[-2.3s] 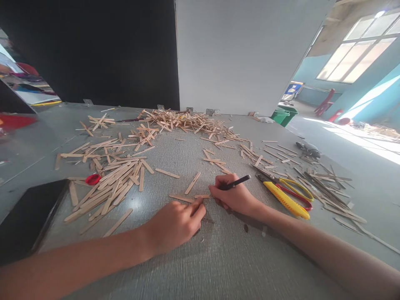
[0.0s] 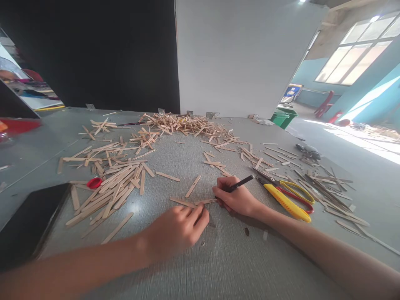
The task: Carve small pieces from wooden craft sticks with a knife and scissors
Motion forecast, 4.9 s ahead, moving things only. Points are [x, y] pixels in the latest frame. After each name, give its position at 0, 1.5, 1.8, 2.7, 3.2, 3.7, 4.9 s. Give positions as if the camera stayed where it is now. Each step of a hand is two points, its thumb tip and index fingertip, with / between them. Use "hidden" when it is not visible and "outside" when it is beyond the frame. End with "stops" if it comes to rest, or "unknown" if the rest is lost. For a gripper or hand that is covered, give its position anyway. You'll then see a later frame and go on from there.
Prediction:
black pen: [237, 185] [208, 180] stops
yellow and black utility knife: [285, 201] [285, 202] [249, 180] [229, 176] [232, 165] [230, 162] [248, 197]
wooden craft stick: [206, 202] [214, 207] [215, 209] [212, 212] stops
left hand: [198, 219]/[205, 212] [203, 218]/[209, 216] [203, 219]/[209, 217] [193, 211]/[210, 206] [195, 210]/[209, 206] [197, 211]/[210, 207] [201, 215]/[210, 213]
right hand: [213, 192]/[223, 198] [259, 181]/[262, 180] [238, 164]/[243, 171] [224, 173]/[224, 174] [231, 166]/[239, 157] [229, 161]/[235, 157] [213, 186]/[214, 191]

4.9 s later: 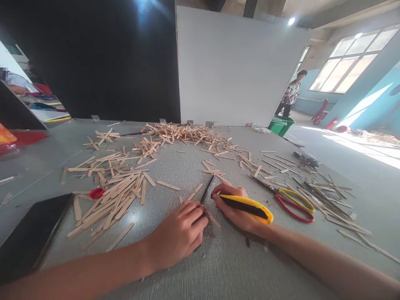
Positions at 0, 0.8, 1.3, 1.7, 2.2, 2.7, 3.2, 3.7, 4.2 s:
left hand: [201, 225]/[211, 222] [206, 234]/[214, 226] [208, 236]/[216, 226] [207, 235]/[216, 225] [207, 234]/[216, 225] [207, 234]/[216, 225] [207, 234]/[215, 225] [206, 234]/[215, 222] [204, 233]/[216, 222]
right hand: [213, 195]/[214, 200] [212, 198]/[221, 210] [211, 202]/[218, 214] stops

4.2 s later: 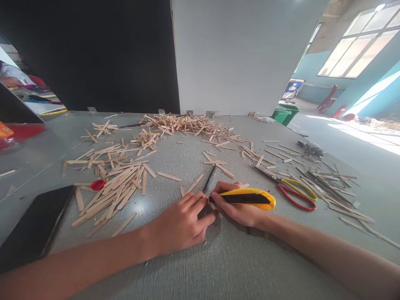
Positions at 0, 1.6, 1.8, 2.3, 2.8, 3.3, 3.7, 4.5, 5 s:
yellow and black utility knife: [246, 198] [249, 206] [249, 207] [250, 210] [251, 208] [252, 206] [251, 197] stops
left hand: [204, 222]/[217, 212] [203, 230]/[218, 218] [203, 228]/[218, 219] [200, 228]/[218, 217] [202, 228]/[220, 214] [204, 229]/[223, 224] [206, 230]/[222, 222] [201, 227]/[222, 213] [201, 231]/[223, 208]
right hand: [210, 194]/[218, 204] [212, 198]/[224, 207] stops

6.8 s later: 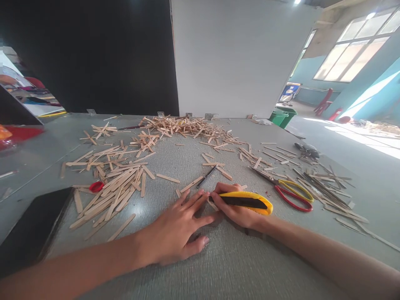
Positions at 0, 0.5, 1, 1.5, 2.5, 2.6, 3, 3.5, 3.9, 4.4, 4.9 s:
yellow and black utility knife: [245, 201] [246, 204] [247, 207] [252, 202] [245, 201] [245, 202] [246, 204] [248, 206] [257, 205] [246, 201] [246, 201]

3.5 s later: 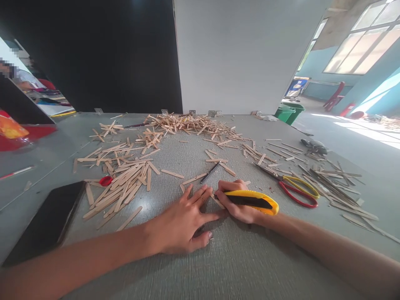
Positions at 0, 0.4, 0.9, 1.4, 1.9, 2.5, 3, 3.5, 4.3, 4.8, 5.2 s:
yellow and black utility knife: [251, 200] [259, 199] [249, 195] [248, 195] [250, 198] [251, 199] [250, 197] stops
right hand: [215, 193]/[228, 201] [218, 188]/[229, 201] [215, 188]/[223, 198] [214, 188]/[224, 199] [214, 190]/[228, 200] [217, 188]/[227, 199] [214, 189]/[224, 199] [214, 188]/[225, 199] [214, 189]/[228, 200] [214, 188]/[222, 199] [213, 188]/[220, 198]

